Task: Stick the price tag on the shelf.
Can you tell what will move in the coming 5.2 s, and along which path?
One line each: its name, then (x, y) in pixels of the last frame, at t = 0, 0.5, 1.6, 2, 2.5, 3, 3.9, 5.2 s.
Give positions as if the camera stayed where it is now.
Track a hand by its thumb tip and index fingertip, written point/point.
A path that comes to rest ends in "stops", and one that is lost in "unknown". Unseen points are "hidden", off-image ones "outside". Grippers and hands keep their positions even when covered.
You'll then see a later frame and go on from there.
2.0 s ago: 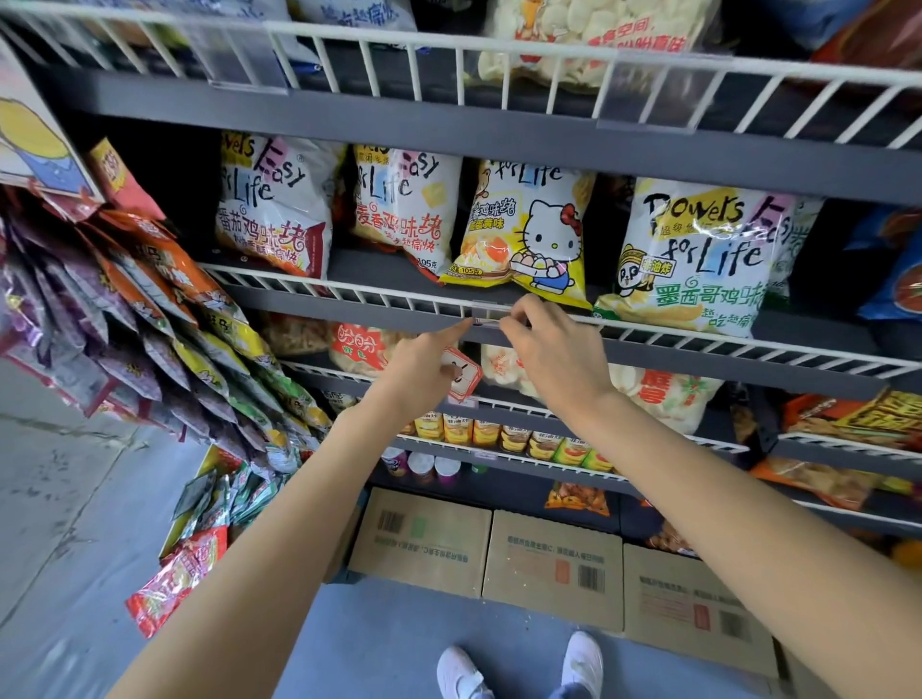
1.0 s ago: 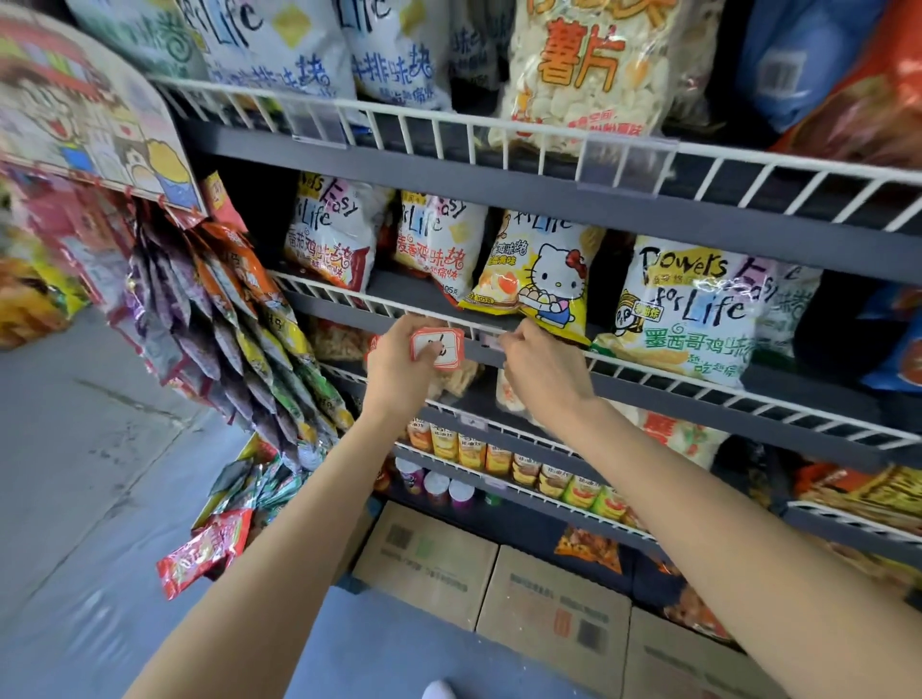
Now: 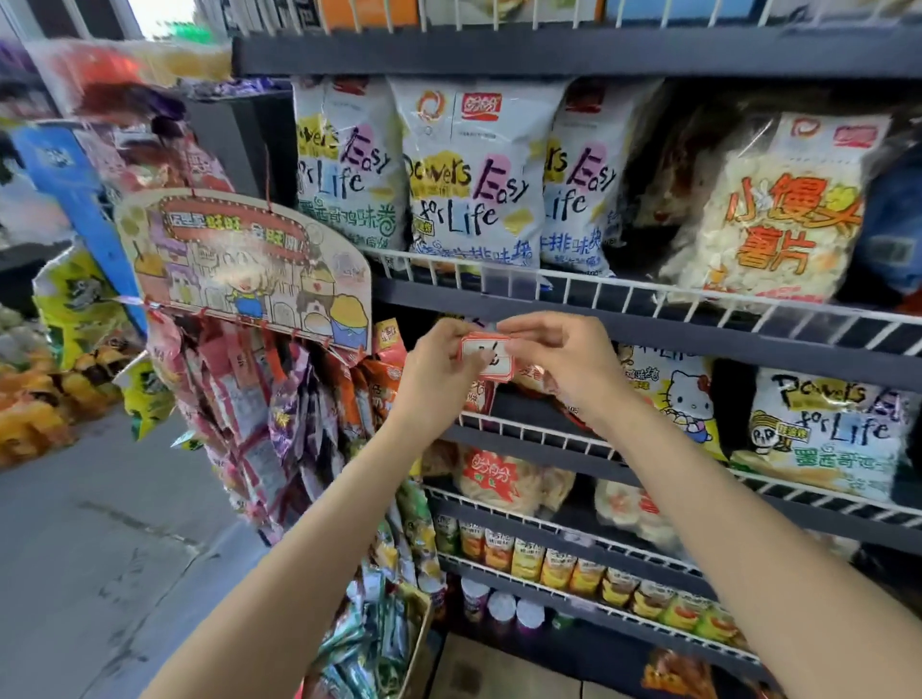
stack of red-bordered price tags: (487, 356) (487, 306) (465, 338) (468, 339) (469, 336) (478, 322) (626, 312) (801, 360)
price tag marked 5: hidden (520, 306) (502, 270) (505, 286) (509, 286) stops
price tag marked 4: hidden hidden hidden hidden hidden hidden (671, 314) (903, 296)
left hand: (488, 345)/(478, 329) (488, 293)/(481, 280) (462, 327)/(474, 280) (465, 327)/(473, 276) (466, 322)/(473, 271) (477, 308)/(475, 263) (636, 298)/(623, 283) (822, 354)/(767, 309)
right hand: (504, 345)/(496, 330) (517, 292)/(515, 286) (512, 256)/(508, 255) (544, 311)/(521, 279) (554, 315)/(530, 288) (553, 318)/(531, 289) (668, 297)/(663, 295) (915, 287)/(906, 292)

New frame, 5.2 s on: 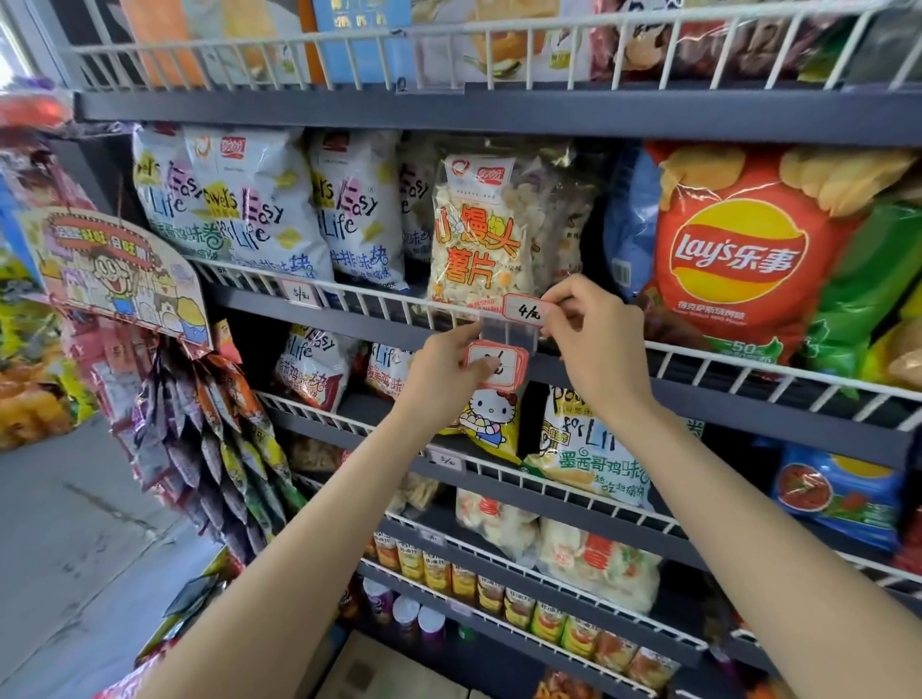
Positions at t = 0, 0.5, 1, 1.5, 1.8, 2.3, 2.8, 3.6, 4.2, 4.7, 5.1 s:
stack of red-bordered price tags: (496, 365) (464, 384) (461, 384) (465, 386) (465, 387) (466, 384) (466, 376) (623, 389) (885, 444) outside outside
price tag marked 4: (527, 310) (512, 314) (511, 337) (508, 336) (509, 337) (506, 337) (505, 338) (511, 337) (511, 337) (511, 337) hidden
left hand: (497, 359)/(480, 321) (456, 374)/(468, 336) (458, 374)/(471, 334) (463, 374)/(470, 332) (462, 376)/(470, 331) (464, 374)/(472, 330) (464, 364)/(471, 316) (628, 380)/(623, 357) (901, 430)/(869, 411) outside outside
right hand: (547, 303)/(541, 307) (529, 302)/(525, 305) (532, 338)/(518, 316) (545, 358)/(527, 341) (553, 371)/(538, 354) (553, 371)/(532, 352) (554, 375)/(533, 346) (653, 375)/(646, 381) outside outside outside

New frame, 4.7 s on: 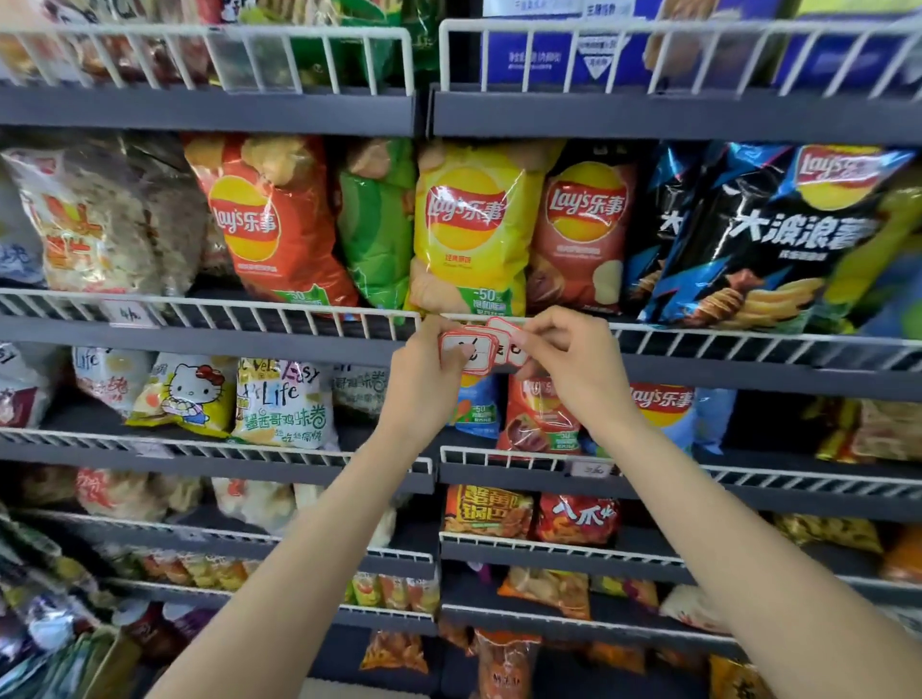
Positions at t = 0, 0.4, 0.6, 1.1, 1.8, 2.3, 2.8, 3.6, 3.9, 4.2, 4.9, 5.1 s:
stack of red-bordered price tags: (468, 352) (628, 357) (724, 370) (827, 386) (831, 414) (832, 420) (833, 407) (833, 371) (852, 367) outside outside outside
price tag marked 5: (509, 343) (668, 348) (774, 362) (887, 330) (859, 351) (848, 357) stops
left hand: (461, 339)/(462, 326) (620, 345)/(617, 330) (723, 361)/(709, 345) (827, 376)/(807, 342) (820, 403)/(828, 361) (821, 409)/(827, 359) (827, 394)/(823, 344) (839, 363)/(822, 340) (850, 361)/(849, 341) outside outside outside
right hand: (515, 332)/(519, 342) (680, 338)/(681, 350) (789, 352)/(792, 365) (921, 320)/(907, 322) (896, 336)/(869, 332) (903, 385)/(901, 371) (896, 388)/(901, 372) (887, 374)/(871, 332) (878, 365)/(853, 330) outside outside outside

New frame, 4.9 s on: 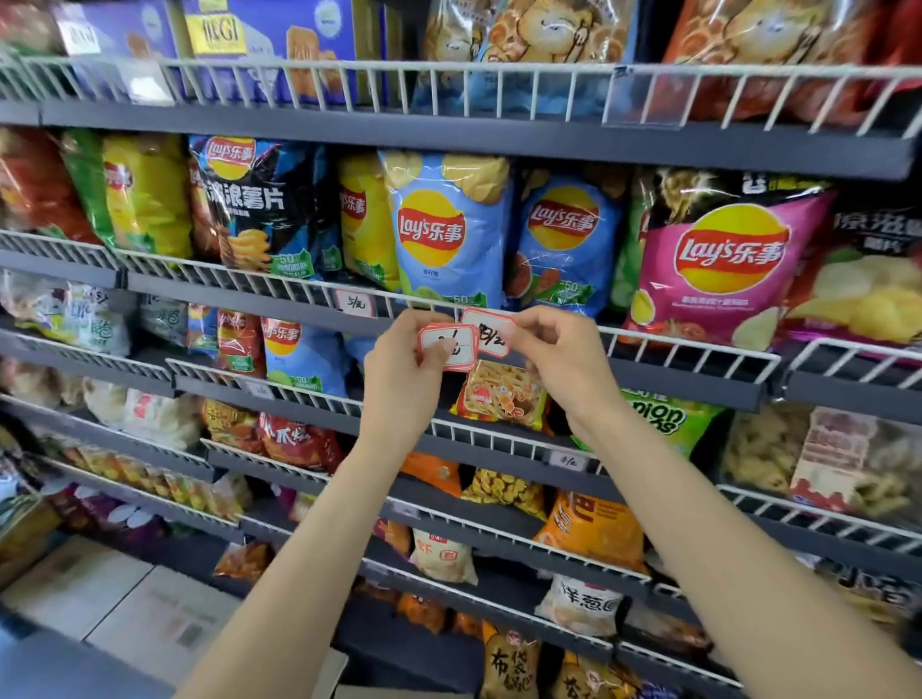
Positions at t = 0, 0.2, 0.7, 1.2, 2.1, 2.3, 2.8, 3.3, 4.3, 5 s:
stack of red-bordered price tags: (447, 346) (479, 365) (665, 383) outside outside outside outside outside outside outside
price tag marked 10.9: (488, 333) (521, 348) (722, 376) outside outside outside outside outside outside outside
left hand: (447, 335)/(449, 317) (475, 353)/(481, 339) (665, 373)/(668, 355) outside outside outside outside outside outside outside
right hand: (502, 322)/(496, 327) (535, 336)/(531, 347) (721, 373)/(729, 371) outside outside outside outside outside outside outside

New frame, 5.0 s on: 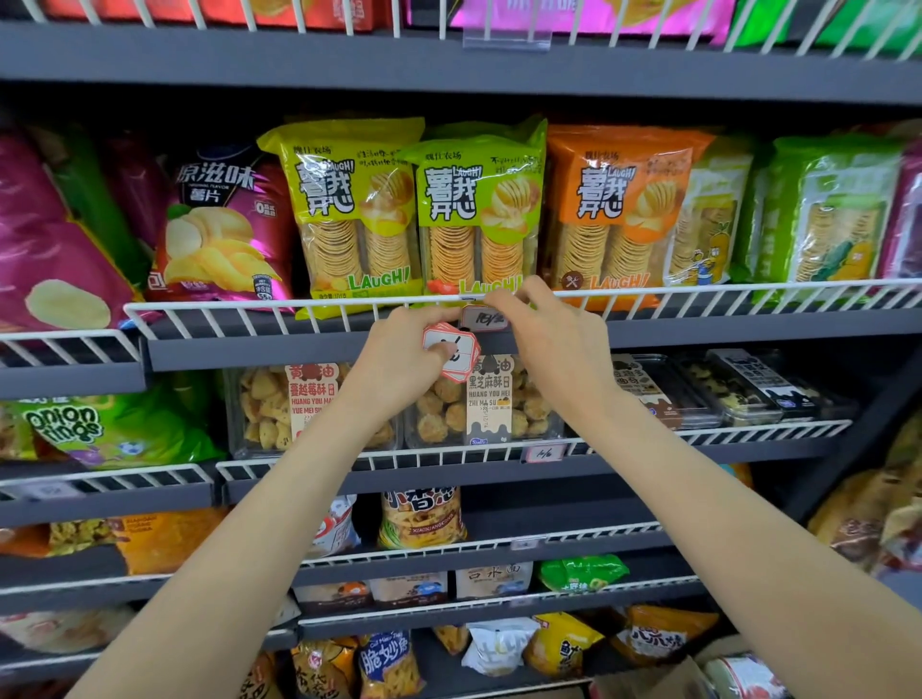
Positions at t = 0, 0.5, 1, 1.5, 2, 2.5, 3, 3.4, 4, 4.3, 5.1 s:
stack of red-bordered price tags: (451, 350) (446, 338) (443, 330) (451, 339) (451, 339) (452, 339) (449, 274) (508, 161) (491, 44) (481, 38) (455, 96)
price tag marked 12: hidden hidden hidden hidden hidden hidden hidden (551, 141) outside outside outside
left hand: (452, 337)/(465, 299) (445, 327)/(457, 293) (439, 317)/(453, 289) (441, 332)/(471, 290) (442, 329)/(471, 291) (437, 325)/(471, 283) (450, 266)/(450, 244) (513, 149)/(505, 132) (498, 19)/outside (485, 1)/outside (459, 86)/outside
right hand: (540, 345)/(503, 310) (547, 347)/(514, 313) (535, 350)/(520, 328) (533, 349)/(518, 323) (543, 362)/(522, 316) (513, 315)/(518, 293) (492, 247)/(474, 255) (540, 145)/(543, 148) outside outside outside

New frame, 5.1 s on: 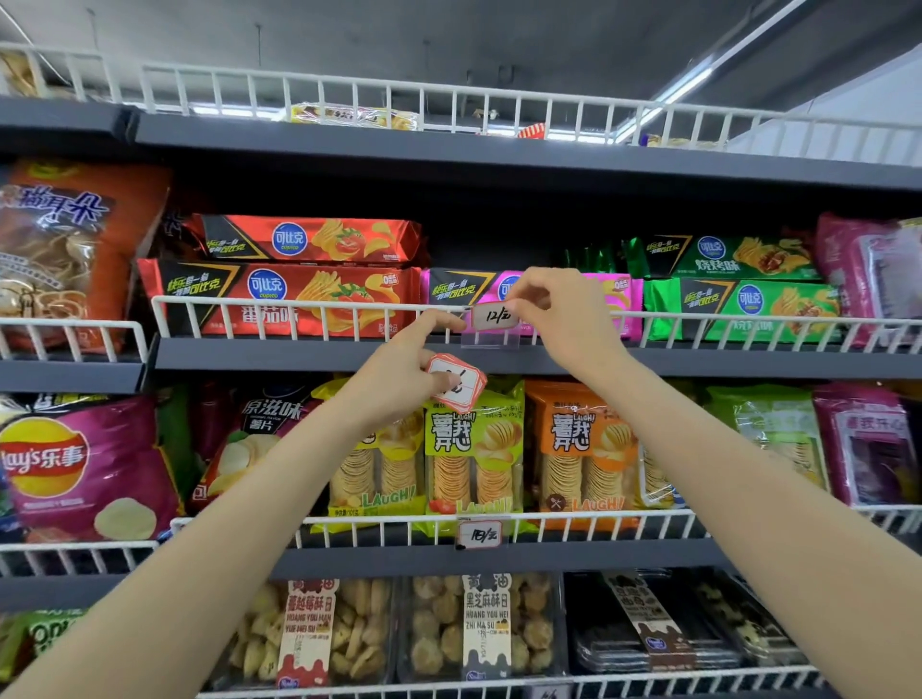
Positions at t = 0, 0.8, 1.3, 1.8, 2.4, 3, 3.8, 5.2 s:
stack of red-bordered price tags: (454, 382) (451, 383) (452, 373) (434, 343) (285, 366) outside outside outside
price tag marked 12: (497, 316) (490, 332) (487, 331) (488, 329) (463, 331) hidden hidden hidden
left hand: (457, 377)/(466, 330) (455, 375)/(468, 323) (456, 363)/(464, 316) (441, 331)/(437, 305) (282, 349)/(287, 327) outside outside outside
right hand: (510, 295)/(509, 299) (509, 302)/(506, 301) (500, 312)/(499, 301) (500, 323)/(500, 301) (310, 348)/(308, 347) outside outside outside

